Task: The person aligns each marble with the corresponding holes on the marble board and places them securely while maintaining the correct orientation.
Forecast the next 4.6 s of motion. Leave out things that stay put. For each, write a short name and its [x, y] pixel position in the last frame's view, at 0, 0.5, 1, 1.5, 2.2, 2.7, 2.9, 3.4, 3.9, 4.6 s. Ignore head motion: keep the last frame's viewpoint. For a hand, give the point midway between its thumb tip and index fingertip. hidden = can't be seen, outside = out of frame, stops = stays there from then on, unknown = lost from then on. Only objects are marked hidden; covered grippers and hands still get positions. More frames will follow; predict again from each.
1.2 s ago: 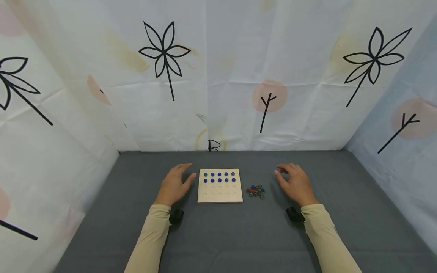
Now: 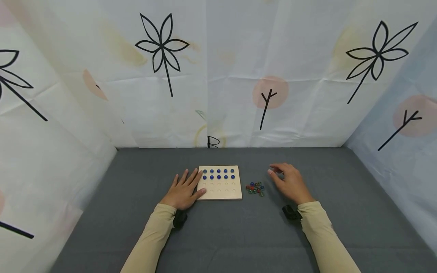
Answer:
right hand: [269, 170] [268, 171] [265, 180] [265, 185] [266, 185] [266, 187] [266, 189] [264, 189] [262, 189] [260, 184]

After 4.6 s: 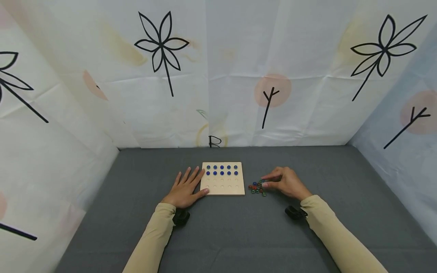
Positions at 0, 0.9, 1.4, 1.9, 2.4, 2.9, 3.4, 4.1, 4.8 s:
blue glass marble: [263, 181] [235, 176] [221, 176] [212, 178] [210, 178] stops
right hand: [263, 184] [234, 179] [219, 179] [210, 179] [208, 179] [207, 179] [206, 179] [207, 178] [219, 176]

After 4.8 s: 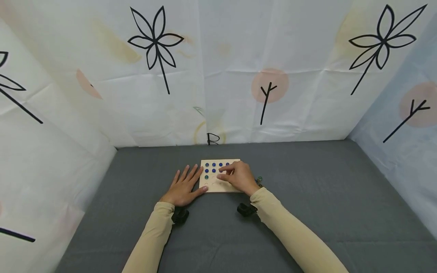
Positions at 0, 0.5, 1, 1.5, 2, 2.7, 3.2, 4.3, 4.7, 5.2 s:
yellow-green glass marble: [264, 190] [264, 190] [264, 190] [264, 190] [264, 190] [264, 190] [263, 190] [263, 190] [263, 186] [250, 181]
right hand: [217, 174] [240, 173] [259, 172] [264, 174] [263, 177] [263, 191] [262, 192] [263, 192] [262, 188] [249, 183]

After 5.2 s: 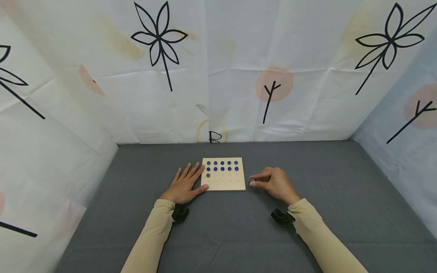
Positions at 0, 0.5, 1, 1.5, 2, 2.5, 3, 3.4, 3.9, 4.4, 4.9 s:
yellow-green glass marble: [252, 180] [239, 175] [226, 174] [218, 175] stops
right hand: [251, 182] [237, 178] [224, 176] [216, 176] [214, 176] [213, 175] [213, 175] [213, 175] [213, 175] [214, 175] [219, 175]

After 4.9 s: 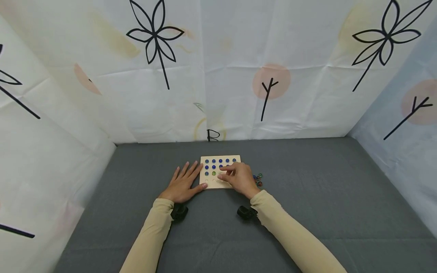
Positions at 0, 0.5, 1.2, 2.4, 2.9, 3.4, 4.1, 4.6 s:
green glass marble: [260, 175] [260, 175] [260, 175] [260, 175] [260, 175] [260, 174] [258, 171] [248, 173]
right hand: [218, 173] [234, 173] [255, 173] [260, 177] [259, 177] [260, 176] [256, 172] [245, 175]

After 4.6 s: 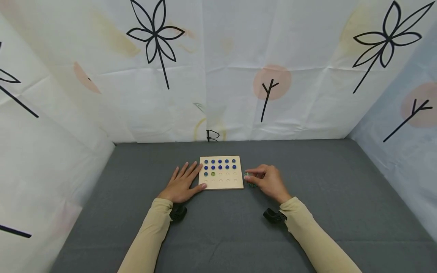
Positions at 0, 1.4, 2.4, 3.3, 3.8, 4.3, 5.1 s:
green glass marble: [247, 174] [222, 172] stops
right hand: [245, 176] [219, 174] [218, 173] [218, 173] [218, 173] [218, 173] [222, 172]

